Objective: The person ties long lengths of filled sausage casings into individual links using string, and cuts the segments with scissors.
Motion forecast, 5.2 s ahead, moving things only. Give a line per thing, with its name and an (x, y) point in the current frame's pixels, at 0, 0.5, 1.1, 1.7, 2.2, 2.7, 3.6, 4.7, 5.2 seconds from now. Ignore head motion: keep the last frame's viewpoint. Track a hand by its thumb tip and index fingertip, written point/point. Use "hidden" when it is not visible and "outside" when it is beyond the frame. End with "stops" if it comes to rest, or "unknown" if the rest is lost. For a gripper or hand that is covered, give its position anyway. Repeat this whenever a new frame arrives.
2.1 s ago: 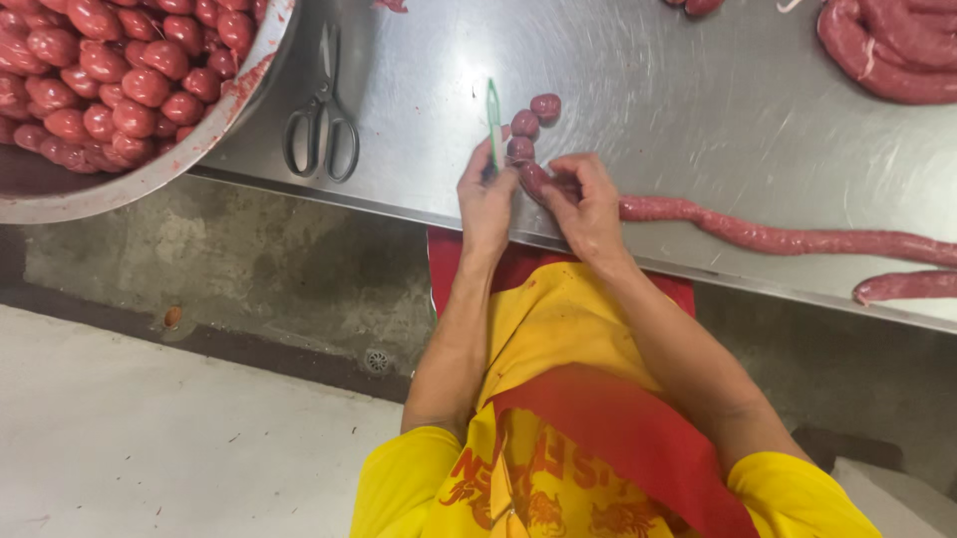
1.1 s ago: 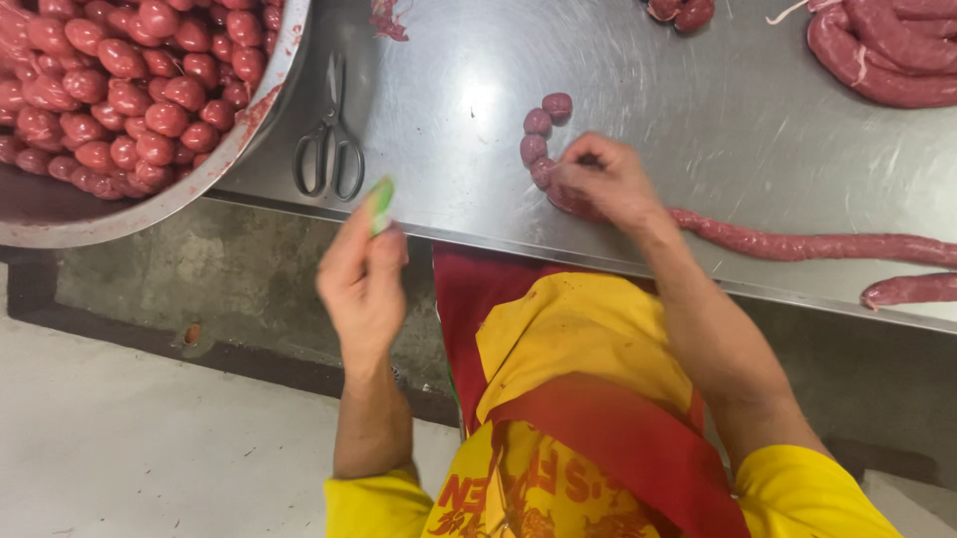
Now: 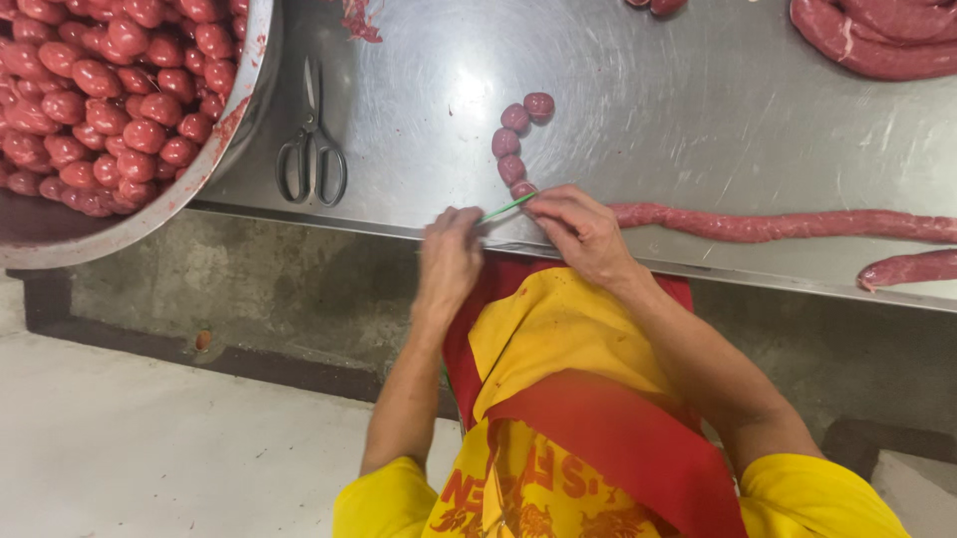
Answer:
long sausage partly tied into links: (665, 215) (663, 217) (685, 236) (697, 228) (680, 220) (678, 220) (671, 214) (728, 219) (706, 224)
green netting needle with white string: (495, 214) (504, 348) (432, 201) (625, 130) (510, 217) (497, 231) (610, 313) (373, 310) (541, 159)
left hand: (476, 235)/(482, 210) (519, 335)/(523, 335) (429, 239)/(425, 210) (605, 155)/(594, 139) (503, 230)/(508, 198) (541, 214)/(540, 161) (612, 325)/(623, 314) (395, 314)/(402, 309) (518, 179)/(523, 150)
right hand: (541, 223)/(532, 204) (531, 214)/(553, 204) (550, 195)/(560, 191) (548, 226)/(550, 186) (559, 220)/(555, 203) (563, 215)/(557, 206) (542, 202)/(556, 192) (609, 161)/(600, 173) (572, 190)/(581, 182)

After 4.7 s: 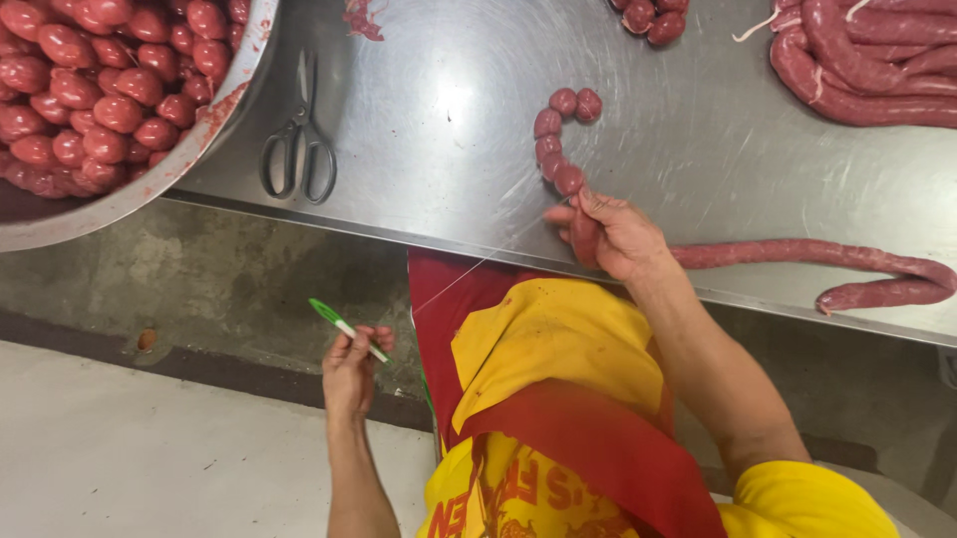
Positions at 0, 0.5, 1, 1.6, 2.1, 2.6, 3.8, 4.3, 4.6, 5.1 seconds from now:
long sausage partly tied into links: (695, 257) (679, 261) (686, 262) (676, 268) (699, 276) (685, 264) (685, 263) (640, 253) (623, 230) (612, 229)
green netting needle with white string: (347, 329) (531, 190) (120, 270) (515, 203) (626, 276) (78, 372) (231, 225) (571, 208) (536, 109) (547, 150)
left hand: (370, 334)/(377, 329) (508, 208)/(514, 181) (215, 281)/(254, 278) (504, 228)/(507, 203) (602, 286)/(608, 261) (204, 333)/(271, 340) (307, 253)/(339, 270) (554, 227)/(557, 211) (532, 123)/(525, 108) (558, 173)/(559, 176)
right hand: (589, 196)/(581, 207) (557, 222)/(566, 215) (569, 200)/(571, 201) (566, 211)/(568, 204) (569, 220)/(556, 223) (567, 212)/(577, 211) (563, 223)/(567, 223) (648, 271)/(665, 235) (620, 247)/(625, 241) (564, 225)/(583, 215)

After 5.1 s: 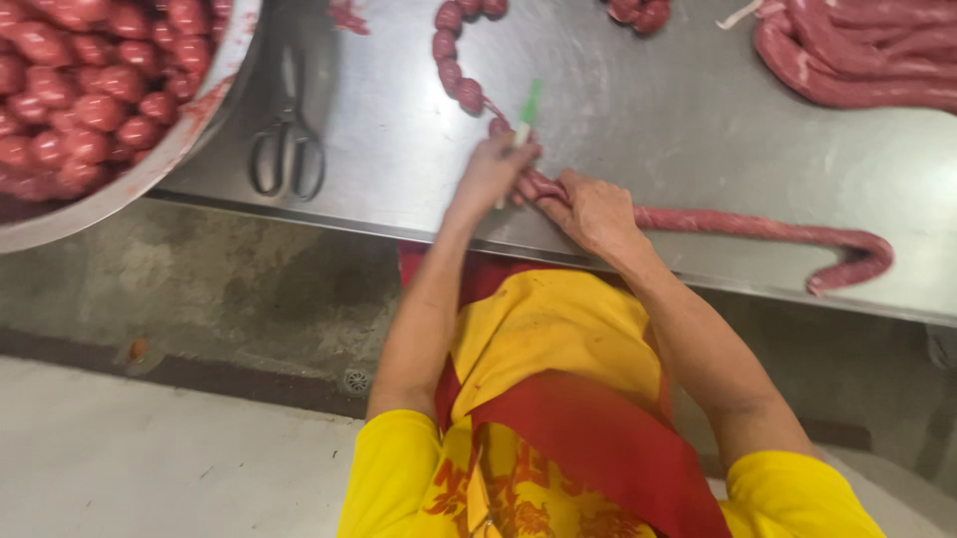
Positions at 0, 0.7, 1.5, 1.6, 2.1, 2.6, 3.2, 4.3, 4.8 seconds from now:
long sausage partly tied into links: (591, 206) (569, 200) (604, 204) (597, 196) (586, 193) (590, 190) (581, 183) (575, 188) (581, 193)
green netting needle with white string: (523, 127) (505, 135) (431, 101) (383, 71) (346, 114) (556, 91) (445, 169) (388, 144) (433, 255)
left hand: (534, 149)/(537, 154) (521, 133)/(521, 142) (444, 103)/(447, 87) (406, 90)/(404, 66) (352, 160)/(333, 113) (528, 116)/(514, 94) (429, 175)/(434, 149) (407, 171)/(422, 141) (414, 288)/(449, 270)
right hand: (542, 203)/(562, 193) (821, 274)/(844, 271) (811, 219)/(827, 215) (685, 214)/(700, 200) (487, 170)/(495, 144) (502, 189)/(497, 156) (498, 183)/(487, 151) (480, 179)/(500, 168) (483, 181)/(499, 172)

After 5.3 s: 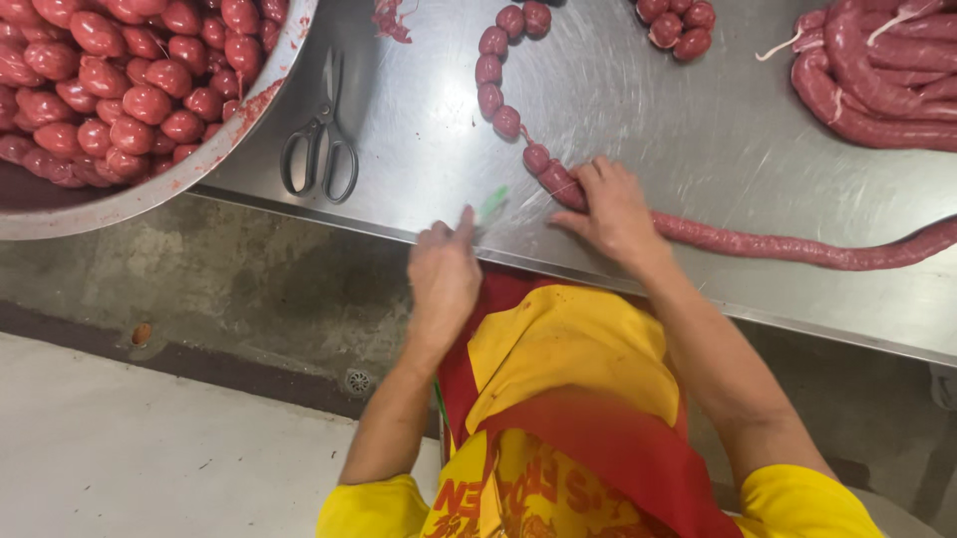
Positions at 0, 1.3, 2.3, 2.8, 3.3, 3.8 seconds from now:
long sausage partly tied into links: (636, 220) (629, 226) (620, 213) (610, 216) (597, 236) (604, 223)
green netting needle with white string: (483, 217) (547, 173) (476, 218) (574, 183) (739, 147) (556, 135)
left hand: (468, 239)/(470, 204) (547, 180)/(546, 161) (457, 235)/(457, 217) (536, 183)/(534, 161) (675, 183)/(670, 185) (538, 183)/(540, 157)
right hand: (561, 204)/(571, 180) (544, 207)/(562, 191) (594, 185)/(598, 183) (581, 205)/(593, 192) (563, 232)/(571, 200) (563, 221)/(564, 199)

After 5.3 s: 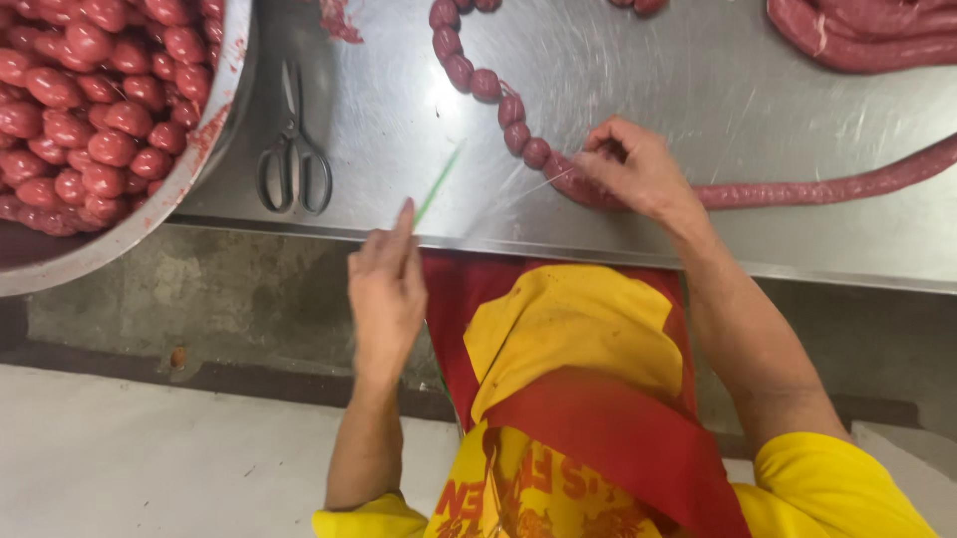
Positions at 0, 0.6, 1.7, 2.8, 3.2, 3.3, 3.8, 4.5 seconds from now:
long sausage partly tied into links: (591, 190) (585, 201) (565, 205) (569, 190) (531, 180) (537, 176) (557, 188) (544, 186)
green netting needle with white string: (429, 199) (646, 112) (456, 425) (609, 156) (589, 116) (589, 115) (564, 113) (516, 182)
left hand: (417, 248)/(417, 209) (636, 146)/(624, 129) (511, 406)/(513, 390) (558, 129)/(556, 99) (580, 142)/(573, 119) (579, 131)/(578, 114) (548, 144)/(547, 128) (526, 201)/(535, 189)
right hand: (573, 174)/(583, 161) (569, 229)/(568, 186) (549, 206)/(565, 198) (558, 204)/(565, 183) (548, 221)/(548, 181) (571, 208)/(564, 177) (586, 194)/(574, 179) (544, 212)/(566, 190)

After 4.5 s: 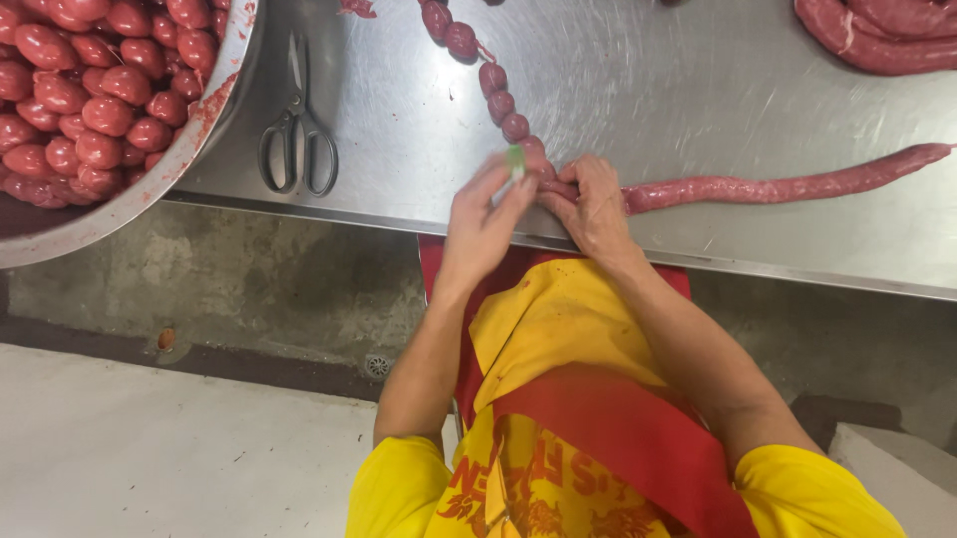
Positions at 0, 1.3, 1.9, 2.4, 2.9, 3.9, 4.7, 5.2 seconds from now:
long sausage partly tied into links: (543, 172) (550, 147) (544, 150) (552, 169) (555, 141) (538, 146) (552, 132) (525, 140)
green netting needle with white string: (516, 167) (583, 138) (521, 169) (566, 283) (543, 221) (408, 237) (175, 299) (533, 169)
left hand: (525, 187)/(534, 175) (551, 162)/(550, 123) (522, 179)/(529, 163) (558, 270)/(572, 261) (548, 248)/(560, 231) (415, 257)/(414, 241) (238, 319)/(250, 315) (522, 194)/(526, 164)
right hand: (542, 198)/(566, 176) (567, 187)/(569, 158) (578, 199)/(579, 172) (563, 194)/(577, 181) (571, 189)/(578, 179) (559, 181)/(565, 170) (577, 155)/(575, 163) (563, 172)/(568, 167)

